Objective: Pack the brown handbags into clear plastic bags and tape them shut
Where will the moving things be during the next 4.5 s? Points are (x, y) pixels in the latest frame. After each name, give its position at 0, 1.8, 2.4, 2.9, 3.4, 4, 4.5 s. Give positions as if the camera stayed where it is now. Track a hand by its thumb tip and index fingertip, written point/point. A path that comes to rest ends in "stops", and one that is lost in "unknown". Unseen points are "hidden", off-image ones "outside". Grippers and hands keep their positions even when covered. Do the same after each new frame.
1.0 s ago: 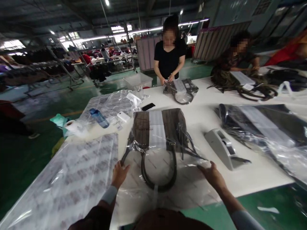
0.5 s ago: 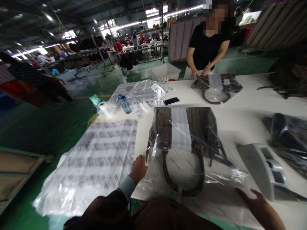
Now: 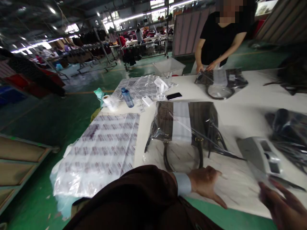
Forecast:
brown handbag with white paper band: (182, 125) (186, 125) (192, 125) (193, 124) (192, 121) (192, 121) (199, 124)
clear plastic bag: (189, 150) (189, 134) (195, 132) (196, 130) (195, 128) (196, 132) (201, 137)
left hand: (223, 203)/(221, 175) (175, 123)/(173, 118) (207, 110)/(204, 111) (211, 111)/(207, 114) (210, 104)/(209, 101) (208, 110)/(207, 105) (210, 111)/(206, 107)

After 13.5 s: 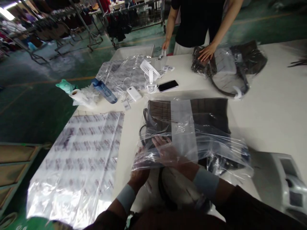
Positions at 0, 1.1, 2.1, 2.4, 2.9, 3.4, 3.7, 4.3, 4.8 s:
clear plastic bag: (185, 146) (178, 155) (176, 166) (178, 165) (179, 166) (181, 164) (181, 159) (180, 170) (182, 170)
left hand: (149, 163)/(152, 155) (149, 198)/(147, 178) (158, 227)/(158, 220) (165, 214)/(170, 203) (176, 199)/(175, 194) (162, 222)/(170, 210) outside/(167, 218) (155, 207)/(154, 193) (124, 184)/(124, 181)
right hand: (154, 149)/(150, 139) (205, 201)/(201, 187) outside (173, 206)/(175, 197) (181, 208)/(180, 204) outside/(202, 221) (194, 222)/(202, 219) (205, 209)/(231, 207) outside

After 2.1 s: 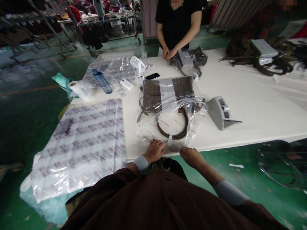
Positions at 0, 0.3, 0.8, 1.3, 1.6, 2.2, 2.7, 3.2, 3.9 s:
clear plastic bag: (169, 114) (170, 113) (171, 112) (172, 111) (171, 111) (172, 113) (173, 115) (174, 114) (175, 114)
left hand: (166, 150)/(165, 148) (168, 141)/(170, 135) (173, 130)/(172, 130) (167, 146)/(171, 139) (169, 155)/(170, 147) (161, 139)/(159, 131) (137, 133)/(136, 132) (154, 134)/(152, 128) (170, 143)/(170, 142)
right hand: (181, 150)/(181, 152) (172, 138)/(172, 135) (176, 133)/(175, 133) (188, 146)/(189, 139) (186, 143)/(190, 143) (189, 131)/(201, 125) (217, 154)/(217, 157) (211, 134)/(213, 132) (194, 135)/(193, 137)

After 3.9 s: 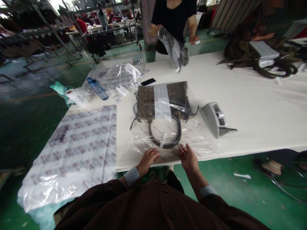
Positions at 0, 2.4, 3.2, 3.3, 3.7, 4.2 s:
left hand: (159, 152)/(159, 152) (147, 164)/(148, 156) (163, 163)/(162, 158) (164, 161)/(162, 158) (162, 156)/(162, 157) (163, 156)/(163, 153)
right hand: (185, 144)/(184, 146) (224, 162)/(224, 160) (174, 156)/(174, 157) (174, 155)/(174, 157) (173, 155)/(173, 154) (171, 153)/(171, 153)

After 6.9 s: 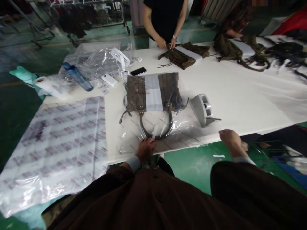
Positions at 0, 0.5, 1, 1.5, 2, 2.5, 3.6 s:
left hand: (155, 145)/(157, 143) (157, 143)/(156, 143) (159, 138)/(156, 139) (159, 138)/(156, 140) (158, 139)/(157, 141) (124, 147)/(118, 146) (128, 126)/(127, 128)

